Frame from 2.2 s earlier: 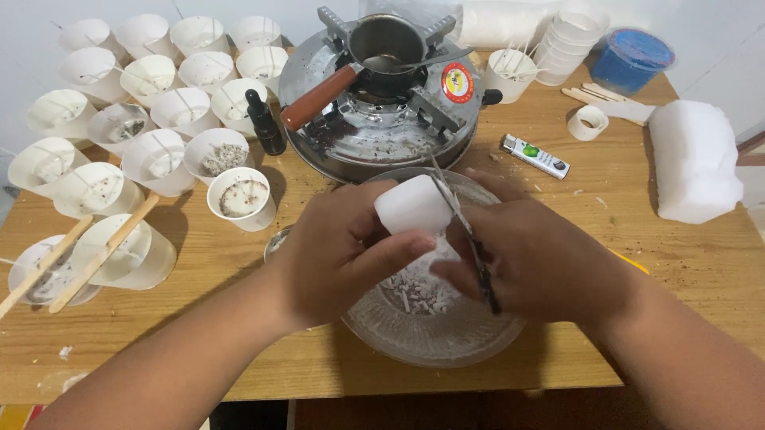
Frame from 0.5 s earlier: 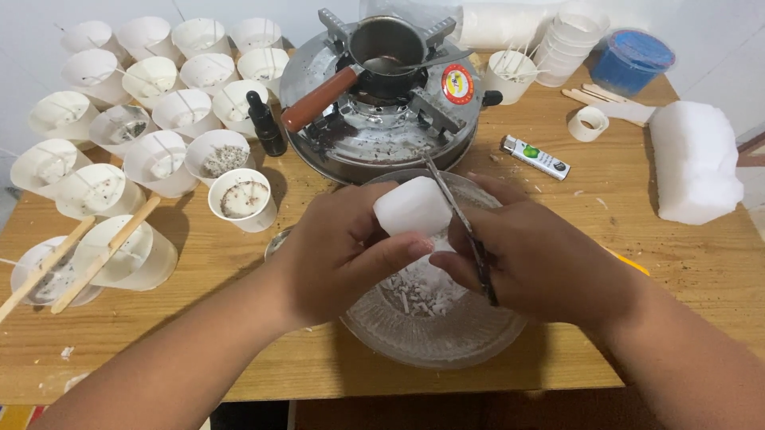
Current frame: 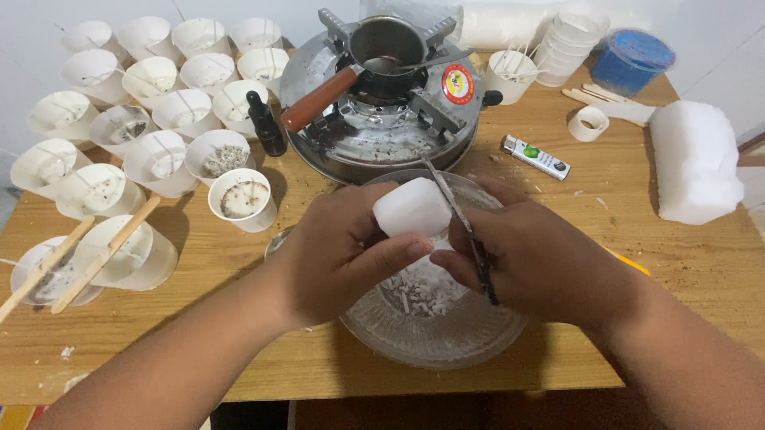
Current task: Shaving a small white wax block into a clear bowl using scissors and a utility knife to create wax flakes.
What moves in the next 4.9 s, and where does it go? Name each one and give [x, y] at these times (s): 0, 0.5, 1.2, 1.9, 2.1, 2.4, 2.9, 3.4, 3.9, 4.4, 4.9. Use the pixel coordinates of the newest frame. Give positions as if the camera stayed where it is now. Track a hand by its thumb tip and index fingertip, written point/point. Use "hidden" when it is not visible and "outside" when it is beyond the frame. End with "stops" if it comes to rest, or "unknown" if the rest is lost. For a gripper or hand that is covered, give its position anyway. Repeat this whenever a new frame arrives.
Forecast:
left hand: [428, 239]/[406, 245] [426, 240]/[410, 248] [429, 241]/[415, 244] [425, 237]/[410, 247] [414, 237]/[414, 244] [420, 235]/[431, 247] [415, 238]/[410, 253] [423, 246]/[418, 246] [418, 245]/[413, 248] [418, 242]/[410, 249] [419, 242]/[416, 260]
right hand: [438, 259]/[463, 249] [439, 255]/[466, 251] [434, 268]/[454, 250] [430, 280]/[468, 262] [444, 281]/[470, 260] [435, 295]/[457, 260] [432, 263]/[455, 252] [430, 287]/[456, 255] [434, 267]/[474, 259] [431, 274]/[457, 254] [430, 281]/[441, 246]

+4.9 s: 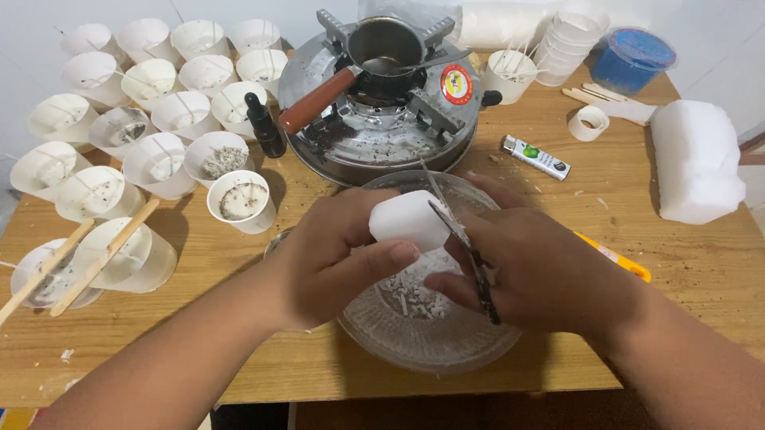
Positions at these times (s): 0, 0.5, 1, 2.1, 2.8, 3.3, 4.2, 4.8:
left hand: [416, 244]/[414, 262] [411, 237]/[402, 263] [410, 236]/[392, 261] [412, 241]/[394, 266] [414, 243]/[386, 266] [415, 248]/[395, 269] [414, 248]/[395, 273] [407, 244]/[409, 270]
right hand: [429, 283]/[439, 248] [428, 289]/[447, 255] [427, 285]/[437, 247] [431, 270]/[475, 267] [431, 300]/[445, 254] [434, 295]/[453, 263] [431, 285]/[459, 270] [437, 319]/[451, 270]

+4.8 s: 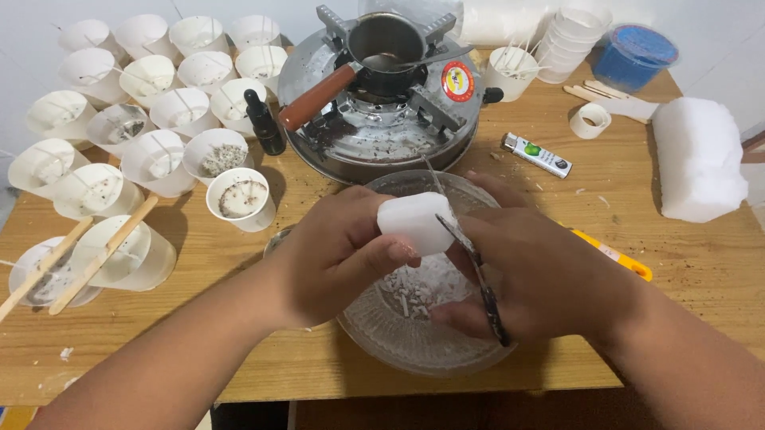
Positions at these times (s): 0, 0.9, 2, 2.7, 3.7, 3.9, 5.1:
small white wax block: [415, 222] [410, 215] [405, 227] [403, 229] [397, 209] [401, 212] [391, 197]
black-handled scissors: [473, 256] [470, 252] [534, 195] [553, 158] [556, 254] [550, 272] [534, 263]
yellow-handled knife: [607, 252] [607, 252] [607, 252] [607, 252] [607, 252] [607, 252] [564, 228]
left hand: [409, 242]/[410, 268] [412, 235]/[414, 263] [414, 257]/[424, 236] [416, 263]/[421, 220] [408, 239]/[417, 190] [411, 242]/[417, 191] [399, 232]/[380, 173]
right hand: [438, 318]/[452, 267] [432, 299]/[464, 272] [496, 210]/[501, 184] [598, 183]/[554, 161] [542, 301]/[554, 243] [537, 292]/[554, 258] [571, 238]/[577, 231]

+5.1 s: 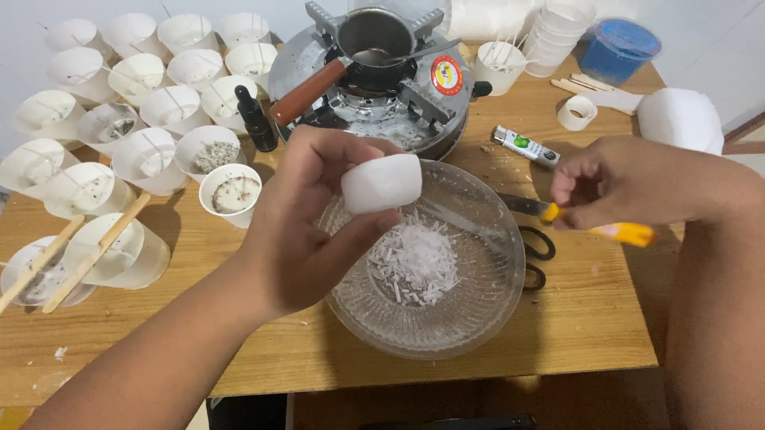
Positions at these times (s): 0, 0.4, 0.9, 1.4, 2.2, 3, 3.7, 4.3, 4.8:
small white wax block: [381, 184] [382, 187] [393, 206] [398, 206] [400, 208] [404, 214] [403, 217] [410, 210] [405, 217]
yellow-handled knife: [550, 213] [582, 146] [544, 134] [443, 246] [438, 241] [437, 256] [432, 251] [426, 231] [431, 248]
left hand: [389, 218]/[370, 161] [399, 220]/[366, 140] [408, 235]/[407, 177] [420, 257]/[410, 184] [417, 240]/[421, 181] [418, 244]/[420, 182] [415, 251]/[419, 186] [425, 255]/[429, 198] [407, 247]/[423, 193]
right hand: [560, 227]/[565, 220] [597, 164]/[606, 166] [529, 198]/[515, 183] [468, 263]/[449, 218] [462, 257]/[426, 176] [467, 267]/[433, 184] [466, 264]/[428, 182] [465, 250]/[426, 188] [465, 267]/[427, 184]

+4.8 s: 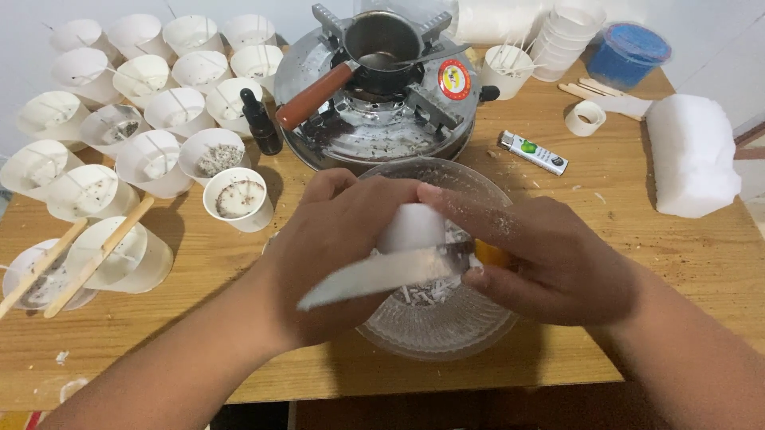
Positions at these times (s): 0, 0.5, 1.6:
left hand: [414, 258]/[431, 202] [416, 262]/[433, 197] [436, 272]/[434, 193]

